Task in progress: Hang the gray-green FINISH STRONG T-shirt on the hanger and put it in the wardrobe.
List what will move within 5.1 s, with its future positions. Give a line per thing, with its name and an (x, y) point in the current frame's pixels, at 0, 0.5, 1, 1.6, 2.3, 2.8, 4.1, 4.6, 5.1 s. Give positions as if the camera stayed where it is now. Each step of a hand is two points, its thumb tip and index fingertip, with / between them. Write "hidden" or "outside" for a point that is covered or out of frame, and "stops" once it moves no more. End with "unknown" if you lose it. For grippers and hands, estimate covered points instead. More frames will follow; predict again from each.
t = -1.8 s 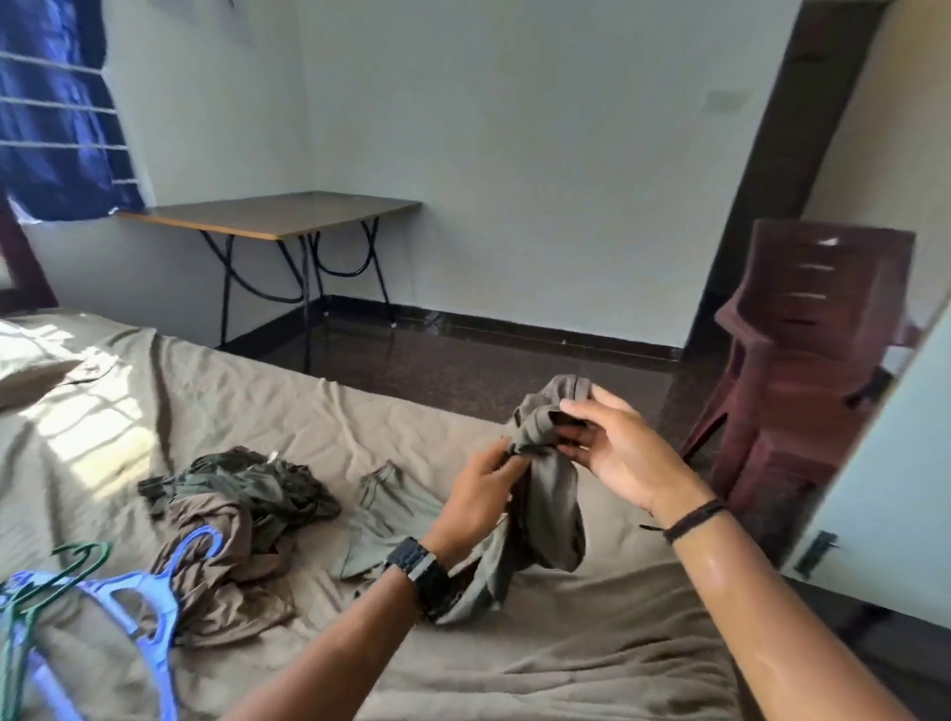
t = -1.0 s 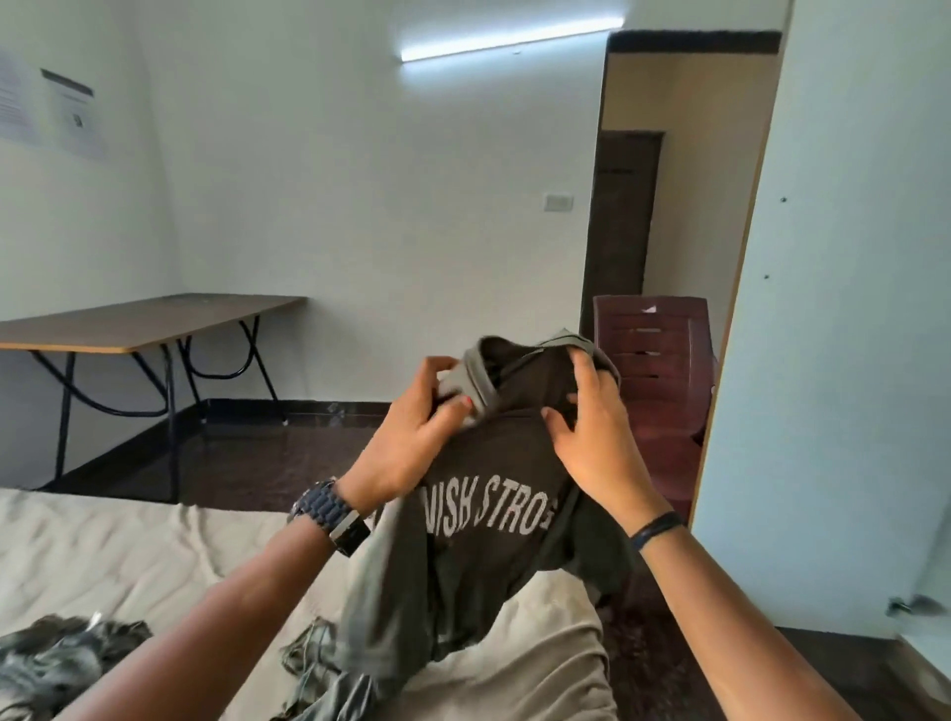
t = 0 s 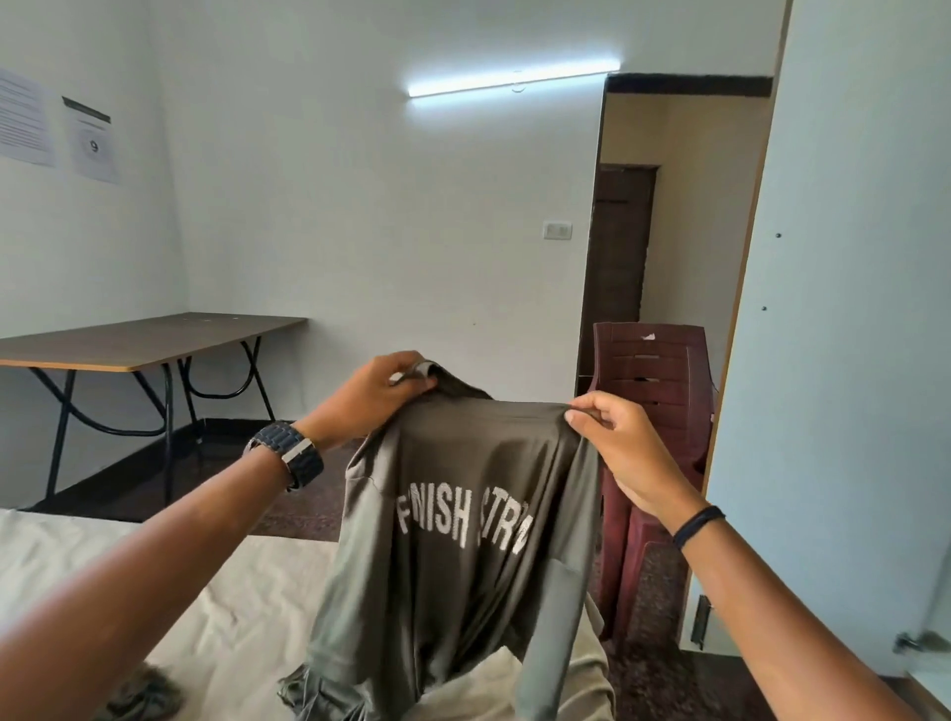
gray-green FINISH STRONG T-shirt: (458, 565) (462, 564) (433, 493) (475, 343) (399, 126) (420, 644) outside outside outside
left hand: (434, 378)/(431, 382) (407, 331)/(400, 357) (389, 215)/(372, 242) outside/(318, 58) outside (354, 448)/(335, 483) (351, 679)/(352, 650) outside outside
right hand: (565, 414)/(556, 414) (555, 395)/(549, 413) (559, 360)/(546, 343) (642, 26)/(652, 69) outside (466, 448)/(475, 470) (427, 674)/(440, 639) outside outside

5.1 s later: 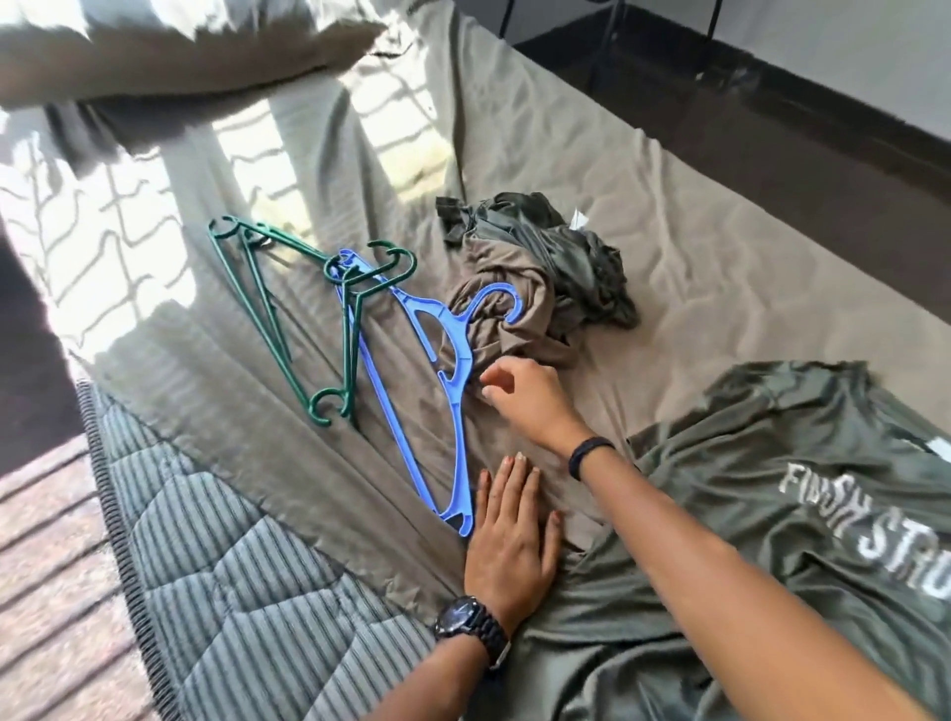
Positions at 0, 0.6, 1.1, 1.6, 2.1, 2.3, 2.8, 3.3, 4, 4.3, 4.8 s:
gray-green FINISH STRONG T-shirt: (795, 580) (795, 580) (795, 580) (795, 580) (795, 580) (795, 580) (795, 580) (795, 580) (808, 604) (815, 602) (843, 598)
blue plastic hanger: (431, 364) (433, 356) (558, 363) (880, 351) outside outside outside outside outside outside outside
left hand: (554, 511)/(538, 473) (412, 447)/(385, 424) (548, 449)/(553, 442) (906, 471)/(919, 449) (936, 549)/outside (881, 549)/(920, 558) (878, 469)/(887, 439) (853, 402)/(883, 381) (854, 382)/(845, 378) (843, 379)/(857, 361) (898, 387)/(937, 381)
right hand: (488, 389)/(483, 382) (451, 423)/(466, 438) (637, 465)/(621, 449) outside outside outside outside outside outside outside outside

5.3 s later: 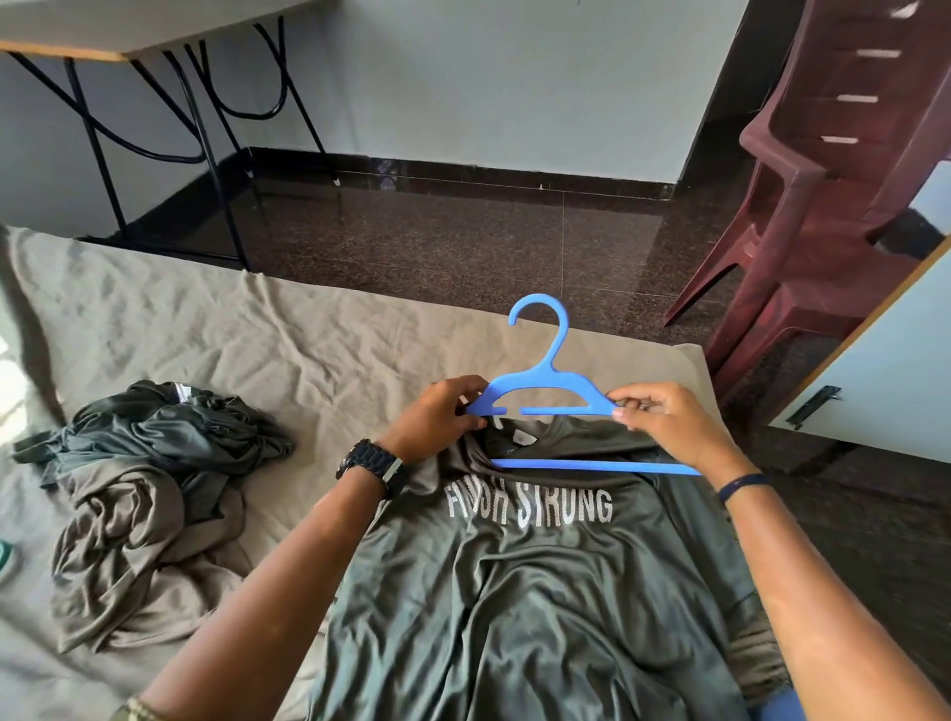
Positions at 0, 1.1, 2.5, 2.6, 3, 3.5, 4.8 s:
gray-green FINISH STRONG T-shirt: (520, 572) (507, 593) (511, 584) (505, 578) (521, 519) (770, 342) hidden
blue plastic hanger: (541, 404) (454, 389) (498, 411) (506, 397) (556, 290) outside hidden
left hand: (481, 423)/(491, 402) (431, 384)/(435, 390) (478, 403)/(467, 427) (484, 386)/(467, 411) (523, 270)/(497, 304) outside unknown
right hand: (615, 418)/(604, 404) (501, 490)/(499, 513) (615, 406)/(591, 405) (606, 399)/(579, 396) (704, 282)/(681, 280) outside unknown

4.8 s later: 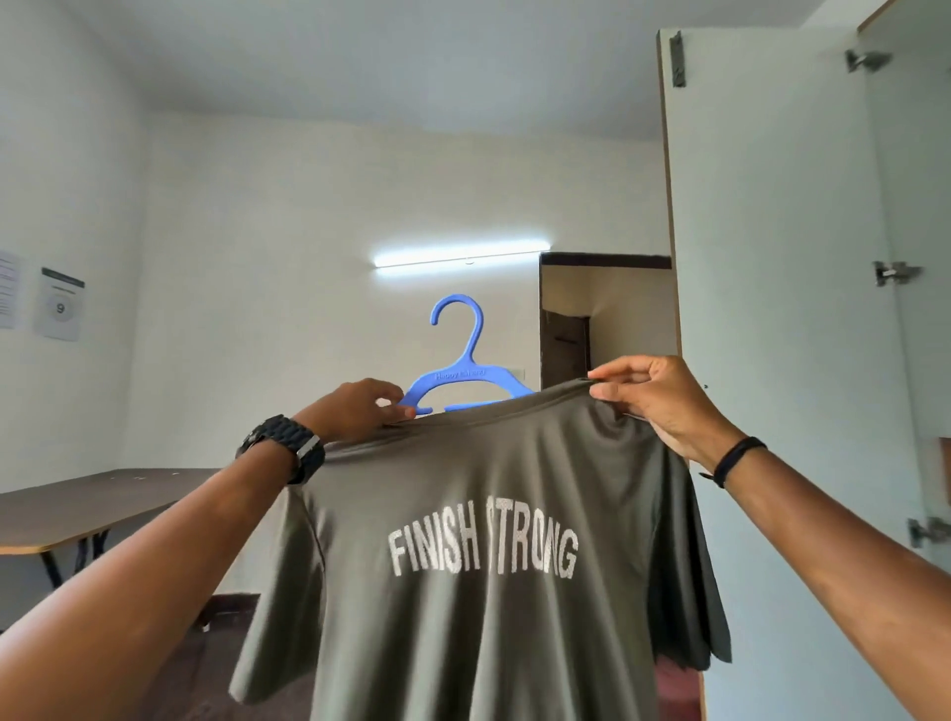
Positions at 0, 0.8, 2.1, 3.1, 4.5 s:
gray-green FINISH STRONG T-shirt: (483, 580) (477, 608) (522, 628) (518, 610) (870, 371)
blue plastic hanger: (468, 387) (485, 405) (515, 408) (518, 390) (861, 248)
left hand: (414, 409)/(404, 412) (431, 418)/(423, 412) (433, 422)/(432, 437) (468, 410)/(453, 420) (840, 309)/(832, 314)
right hand: (591, 396)/(588, 378) (556, 408)/(566, 424) (526, 400)/(519, 411) (650, 447)/(654, 441) outside

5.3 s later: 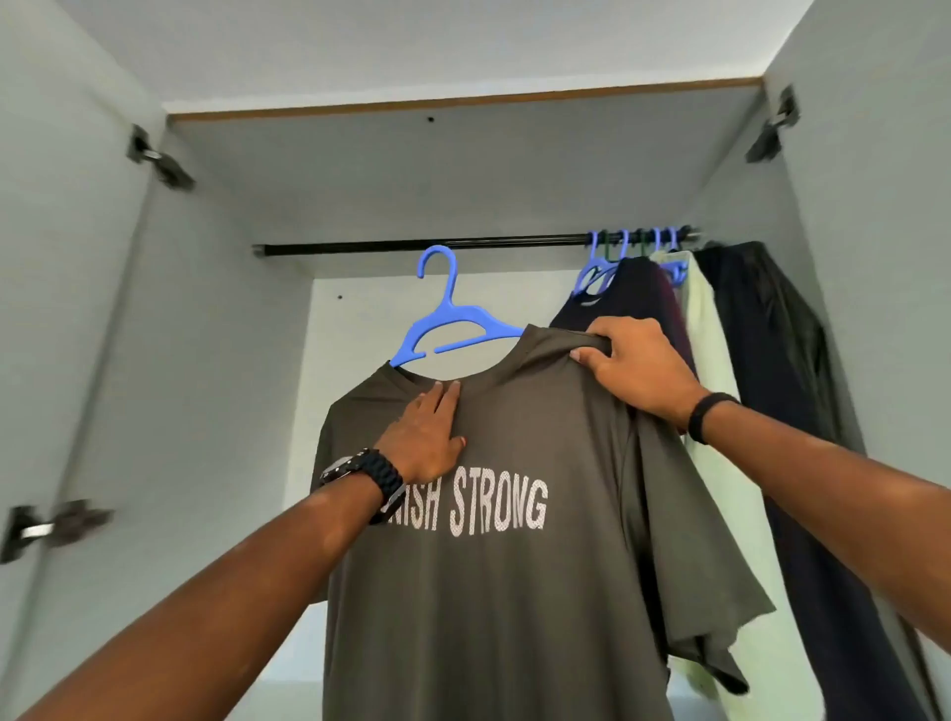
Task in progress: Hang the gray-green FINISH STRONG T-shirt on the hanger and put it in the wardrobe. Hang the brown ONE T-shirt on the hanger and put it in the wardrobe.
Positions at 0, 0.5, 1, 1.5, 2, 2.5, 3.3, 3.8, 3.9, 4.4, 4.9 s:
gray-green FINISH STRONG T-shirt: (498, 543) (539, 456) (578, 413) (585, 393) (581, 412) (582, 409) (616, 434) (616, 434) (616, 434) hidden hidden
blue plastic hanger: (450, 327) (536, 280) (582, 267) (573, 266) (573, 275) (577, 268) (577, 268) hidden hidden hidden hidden
left hand: (464, 435)/(453, 376) (540, 359)/(525, 334) (587, 371)/(578, 352) (590, 360)/(580, 342) (599, 357)/(589, 342) (623, 393)/(612, 367) (610, 493)/(601, 465) outside outside unknown
right hand: (573, 348)/(586, 357) (603, 307)/(606, 306) (612, 289)/(608, 278) (593, 280)/(594, 270) (615, 302)/(614, 304) (611, 333)/(623, 313) (635, 489)/(638, 468) outside outside unknown

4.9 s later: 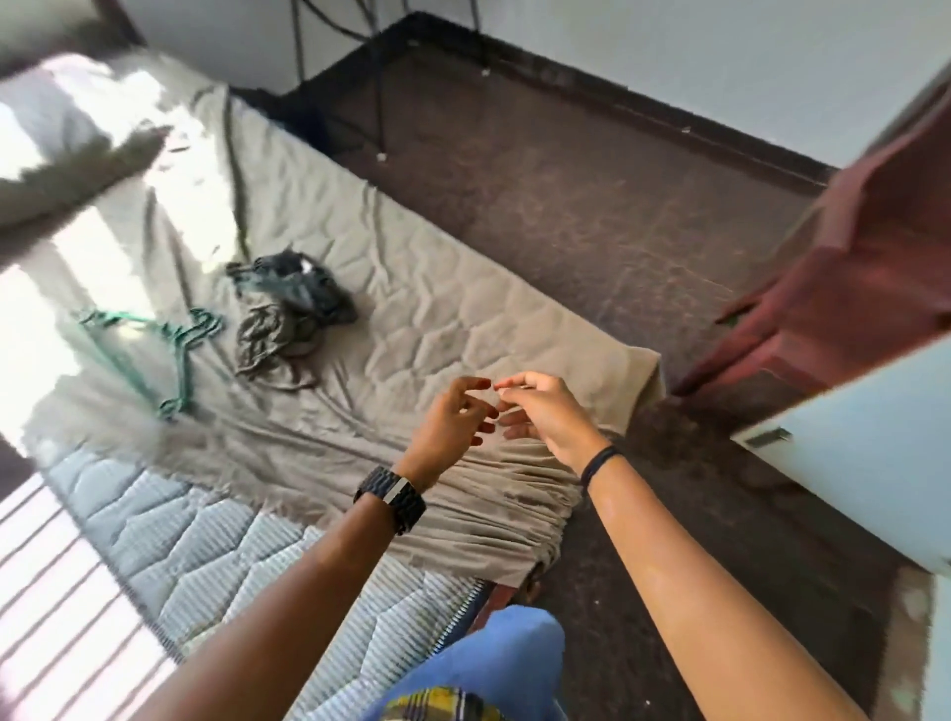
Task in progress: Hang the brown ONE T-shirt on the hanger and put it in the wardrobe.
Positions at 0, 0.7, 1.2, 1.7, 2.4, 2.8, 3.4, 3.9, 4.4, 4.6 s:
gray-green FINISH STRONG T-shirt: (297, 285) (297, 285) (283, 289) (290, 298) (401, 355) (455, 367) (507, 332) (511, 330) (461, 296) (417, 333)
left hand: (480, 405)/(491, 389) (358, 354)/(355, 339) (298, 339)/(290, 323) (316, 337)/(298, 321) (474, 327)/(482, 305) (521, 270)/(523, 275) (492, 170)/(483, 157) (448, 132)/(458, 116) outside/(346, 32) (286, 72)/(303, 74)
right hand: (505, 394)/(494, 389) (379, 336)/(372, 340) (325, 309)/(323, 292) (341, 317)/(345, 317) (468, 309)/(462, 302) (493, 336)/(550, 289) (639, 273)/(630, 275) (667, 178)/(660, 186) (603, 113)/(610, 155) (531, 181)/(558, 184)

